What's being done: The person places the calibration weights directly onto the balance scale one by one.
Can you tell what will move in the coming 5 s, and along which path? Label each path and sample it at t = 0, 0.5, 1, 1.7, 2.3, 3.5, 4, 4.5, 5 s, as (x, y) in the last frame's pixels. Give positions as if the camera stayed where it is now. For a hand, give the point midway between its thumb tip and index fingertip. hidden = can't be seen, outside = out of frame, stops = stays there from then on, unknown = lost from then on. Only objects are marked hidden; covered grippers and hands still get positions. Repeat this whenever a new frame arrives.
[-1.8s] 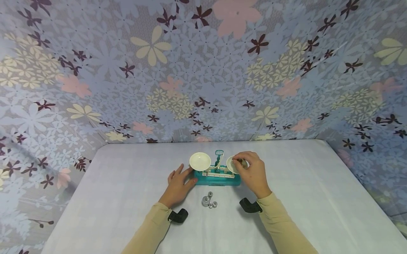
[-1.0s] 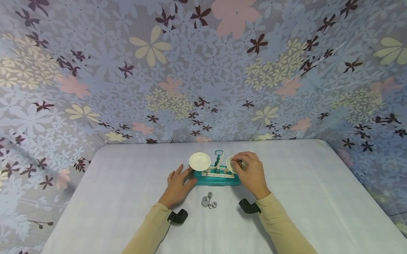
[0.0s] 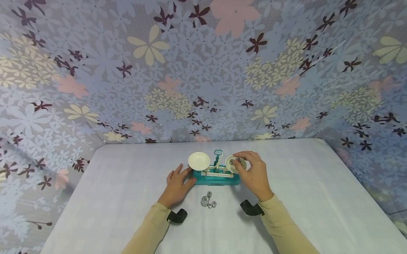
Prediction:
right hand: (238, 158) (235, 161) (229, 167) (218, 177) (214, 183) (213, 190) stops

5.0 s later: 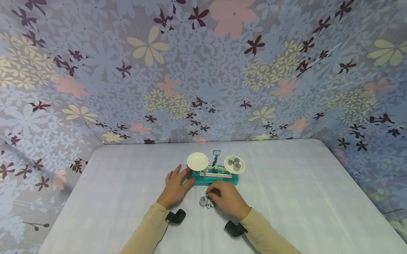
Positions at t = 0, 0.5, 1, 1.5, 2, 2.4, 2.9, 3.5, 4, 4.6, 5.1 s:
small silver calibration weight: (207, 195) (207, 195) (208, 194) (209, 192) (211, 189) (214, 185) (216, 181) (221, 176) (224, 173) (228, 170) (229, 168)
right hand: (212, 192) (213, 192) (213, 191) (214, 190) (216, 187) (219, 184) (221, 180) (225, 176) (228, 172) (232, 169) (234, 167)

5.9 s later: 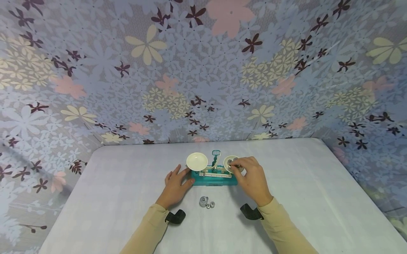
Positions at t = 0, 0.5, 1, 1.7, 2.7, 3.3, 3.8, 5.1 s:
right hand: (235, 165) (234, 166) (234, 165) (232, 165) (219, 176) (212, 184) (208, 189) (207, 198)

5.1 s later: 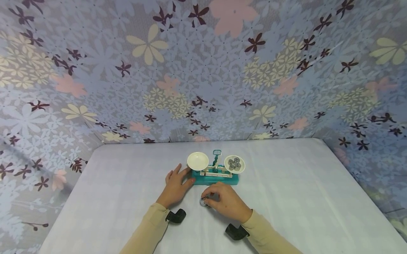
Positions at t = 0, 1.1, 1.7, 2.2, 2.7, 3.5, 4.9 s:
large silver calibration weight: (203, 201) (203, 201) (203, 199) (204, 194) (205, 191) (205, 180) (200, 165)
right hand: (208, 198) (208, 198) (208, 195) (209, 190) (209, 188) (210, 178) (205, 162)

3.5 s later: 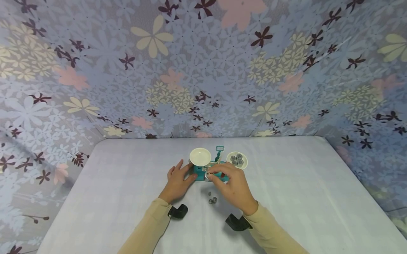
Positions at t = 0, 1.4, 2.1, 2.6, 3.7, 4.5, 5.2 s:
large silver calibration weight: (208, 176) (203, 161) (198, 156) stops
right hand: (212, 174) (208, 158) (203, 154) (199, 152) (199, 151) (202, 153) (207, 158)

